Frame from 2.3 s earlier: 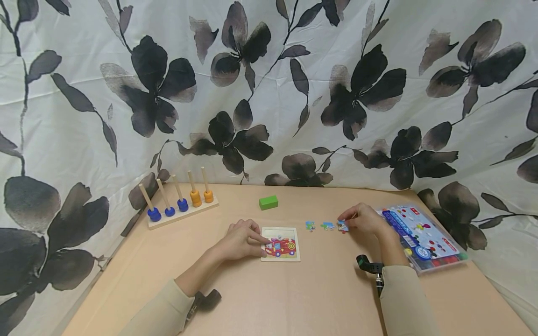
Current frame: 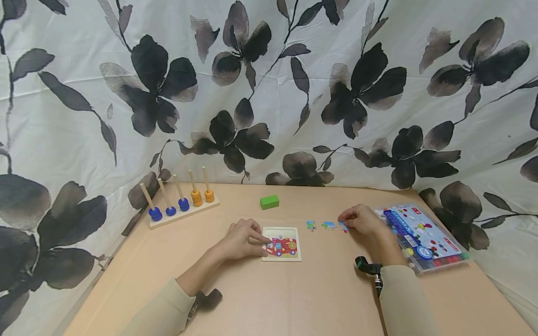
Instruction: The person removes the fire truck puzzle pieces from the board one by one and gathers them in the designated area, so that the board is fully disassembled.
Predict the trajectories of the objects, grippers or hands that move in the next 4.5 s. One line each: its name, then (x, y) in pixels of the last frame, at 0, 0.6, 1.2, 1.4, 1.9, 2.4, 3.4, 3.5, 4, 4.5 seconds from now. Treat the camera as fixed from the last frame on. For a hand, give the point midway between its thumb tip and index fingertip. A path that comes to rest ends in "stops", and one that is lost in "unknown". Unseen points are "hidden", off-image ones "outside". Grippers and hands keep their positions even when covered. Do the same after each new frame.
right hand: (341, 222) (333, 217) (319, 217) (314, 220) (301, 224) (290, 230) (273, 240) (273, 240) (270, 243) (269, 245)

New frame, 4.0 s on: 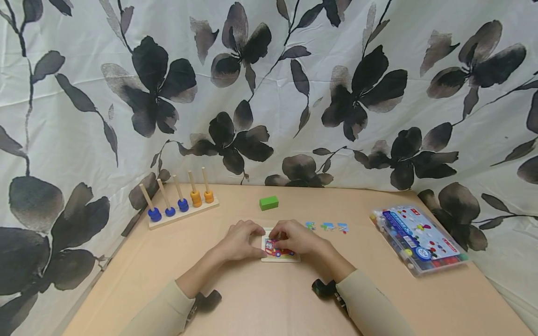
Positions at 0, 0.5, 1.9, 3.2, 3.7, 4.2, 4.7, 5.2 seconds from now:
puzzle piece with red, white and blue truck front: (270, 245) (270, 245) (270, 245) (276, 241) (286, 233) (298, 227) (305, 226) (311, 227)
right hand: (269, 244) (269, 246) (269, 244) (273, 237) (285, 229) (298, 224) (306, 224) (311, 226)

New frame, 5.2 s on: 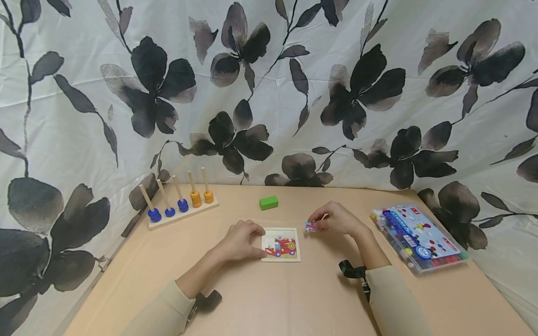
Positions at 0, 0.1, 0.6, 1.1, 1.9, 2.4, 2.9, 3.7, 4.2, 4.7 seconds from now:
puzzle piece with red, white and blue truck front: (310, 227) (311, 228) (312, 233) (313, 236) stops
right hand: (311, 225) (311, 225) (314, 230) (314, 233) (313, 237) (313, 238) (313, 236) (313, 237) (312, 233) (308, 224)

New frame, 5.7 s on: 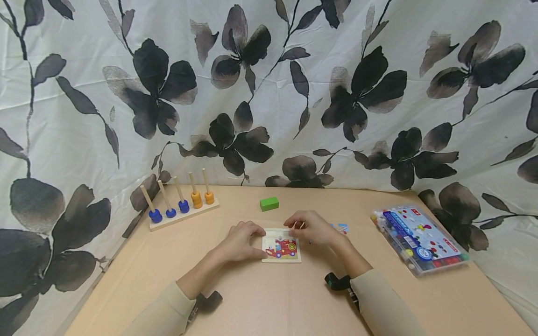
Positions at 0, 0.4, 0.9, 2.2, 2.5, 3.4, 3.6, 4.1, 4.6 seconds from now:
right hand: (285, 231) (281, 237) (277, 244) (276, 247) (276, 246) (277, 245) (277, 245) (278, 241) (280, 239)

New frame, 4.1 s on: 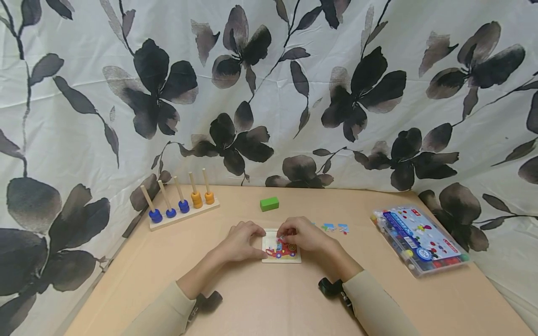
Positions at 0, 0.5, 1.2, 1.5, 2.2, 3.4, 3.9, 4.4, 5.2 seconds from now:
red puzzle piece with blue truck window: (282, 245) (282, 243) (295, 238) (303, 236) (317, 232) (331, 239) (333, 242) stops
right hand: (278, 241) (280, 239) (293, 233) (302, 230) (318, 227) (330, 235) stops

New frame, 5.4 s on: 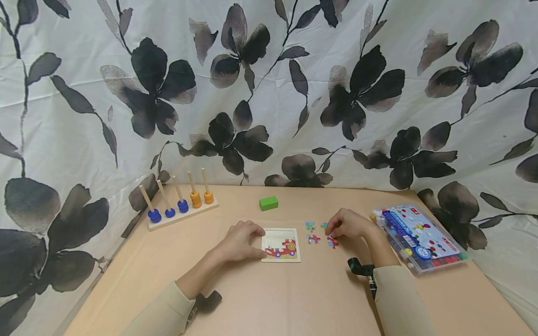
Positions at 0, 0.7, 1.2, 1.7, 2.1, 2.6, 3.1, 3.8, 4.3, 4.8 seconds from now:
right hand: (328, 235) (321, 224) (312, 222) (303, 222) (297, 227) (291, 232) (287, 237) (287, 243) stops

